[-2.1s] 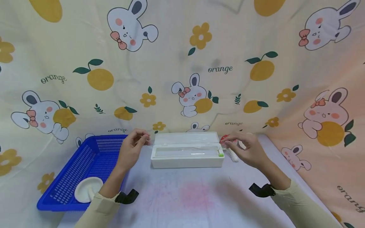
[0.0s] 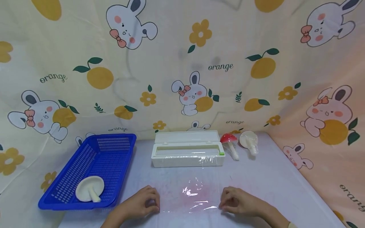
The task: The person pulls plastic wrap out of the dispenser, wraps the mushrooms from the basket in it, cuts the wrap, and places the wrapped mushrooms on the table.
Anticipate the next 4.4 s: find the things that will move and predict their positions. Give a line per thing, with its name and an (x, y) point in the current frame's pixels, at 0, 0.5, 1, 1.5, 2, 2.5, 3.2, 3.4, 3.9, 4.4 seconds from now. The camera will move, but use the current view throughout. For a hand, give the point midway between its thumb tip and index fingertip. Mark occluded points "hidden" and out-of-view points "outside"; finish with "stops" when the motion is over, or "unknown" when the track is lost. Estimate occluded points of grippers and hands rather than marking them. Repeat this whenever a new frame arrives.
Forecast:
red-capped toy mushroom with white stem: (90, 189) (90, 189) (90, 189) (90, 189) (90, 189) (90, 189) (91, 189) (93, 188) (97, 184) (98, 181)
left hand: (162, 210) (165, 202) (164, 202) (151, 182) (118, 171) (96, 173) (95, 179) (94, 180) (96, 184) (98, 181)

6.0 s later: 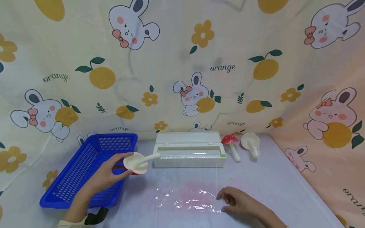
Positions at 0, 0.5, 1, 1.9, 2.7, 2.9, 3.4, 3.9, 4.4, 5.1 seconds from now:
red-capped toy mushroom with white stem: (137, 163) (156, 170) (174, 176) (183, 176) (181, 178) (181, 177) (181, 177) (181, 177) (181, 177) (181, 172)
sheet of clear plastic wrap: (189, 193) (189, 193) (189, 193) (194, 191) (195, 189) (195, 188) (194, 187) (194, 183) (194, 180) (193, 173)
left hand: (137, 163) (157, 169) (174, 175) (187, 175) (181, 176) (179, 177) (168, 200) (165, 189) (171, 175) (178, 166)
right hand: (223, 204) (223, 204) (222, 204) (221, 202) (224, 204) (224, 204) (223, 200) (223, 192) (220, 182) (207, 169)

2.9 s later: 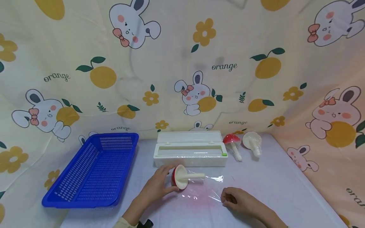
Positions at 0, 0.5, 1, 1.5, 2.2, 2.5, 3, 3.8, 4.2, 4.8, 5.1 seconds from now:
red-capped toy mushroom with white stem: (182, 177) (183, 176) (183, 176) (183, 176) (183, 172) (183, 172) (184, 172) (185, 172) (187, 170) (186, 163) (184, 159)
sheet of clear plastic wrap: (197, 187) (195, 186) (195, 183) (195, 179) (194, 172) (193, 171) (192, 172) (194, 169) (196, 168) (196, 161) (195, 158)
left hand: (180, 177) (170, 199) (166, 189) (172, 174) (179, 166) (181, 164) (183, 168) (185, 173) (188, 169) (186, 163) (185, 158)
right hand: (226, 203) (225, 200) (225, 192) (221, 181) (209, 169) (203, 166) (202, 170) (204, 174) (205, 173) (208, 168) (207, 167)

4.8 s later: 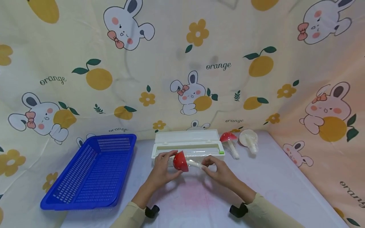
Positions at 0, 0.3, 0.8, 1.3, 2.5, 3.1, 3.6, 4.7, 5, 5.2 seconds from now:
red-capped toy mushroom with white stem: (183, 162) (181, 158) (180, 151) (179, 141) (177, 125) (176, 118) (176, 118) (181, 169) (181, 178) (181, 180)
sheet of clear plastic wrap: (193, 160) (193, 157) (192, 151) (192, 143) (191, 131) (191, 127) (191, 127) (194, 162) (193, 171) (192, 169)
left hand: (183, 162) (182, 157) (181, 150) (179, 141) (177, 124) (176, 117) (175, 118) (180, 168) (180, 177) (180, 178)
right hand: (205, 166) (204, 165) (204, 156) (204, 143) (204, 125) (204, 118) (205, 118) (209, 173) (208, 182) (206, 185)

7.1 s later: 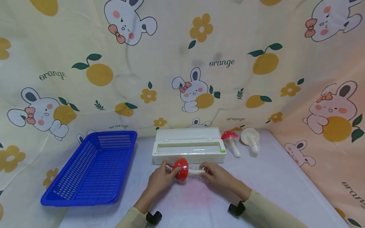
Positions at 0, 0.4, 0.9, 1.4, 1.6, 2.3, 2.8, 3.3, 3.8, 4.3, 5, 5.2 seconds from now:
red-capped toy mushroom with white stem: (183, 170) (183, 168) (184, 168) (185, 167) (185, 165) (181, 150) (180, 151) (181, 169) (182, 172) stops
sheet of clear plastic wrap: (193, 165) (193, 165) (194, 165) (195, 164) (195, 162) (193, 149) (193, 150) (193, 162) (193, 167) (194, 167) stops
left hand: (180, 168) (181, 167) (184, 168) (185, 166) (184, 162) (181, 146) (181, 149) (182, 167) (182, 172) (184, 169) (186, 169) (188, 166)
right hand: (202, 173) (202, 171) (203, 171) (204, 173) (205, 167) (206, 151) (208, 153) (208, 170) (205, 175) (205, 174) (220, 162) (224, 155)

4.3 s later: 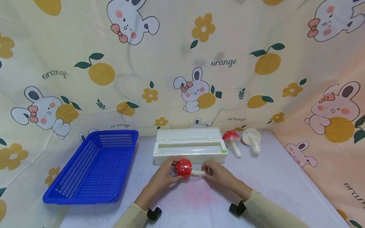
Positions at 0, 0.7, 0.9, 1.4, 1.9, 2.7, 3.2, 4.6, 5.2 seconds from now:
left hand: (185, 169) (187, 169) (189, 165) (199, 155) (209, 150) (220, 147) (226, 150) (222, 152) (219, 152)
right hand: (206, 174) (221, 162) (225, 155) (222, 151) stops

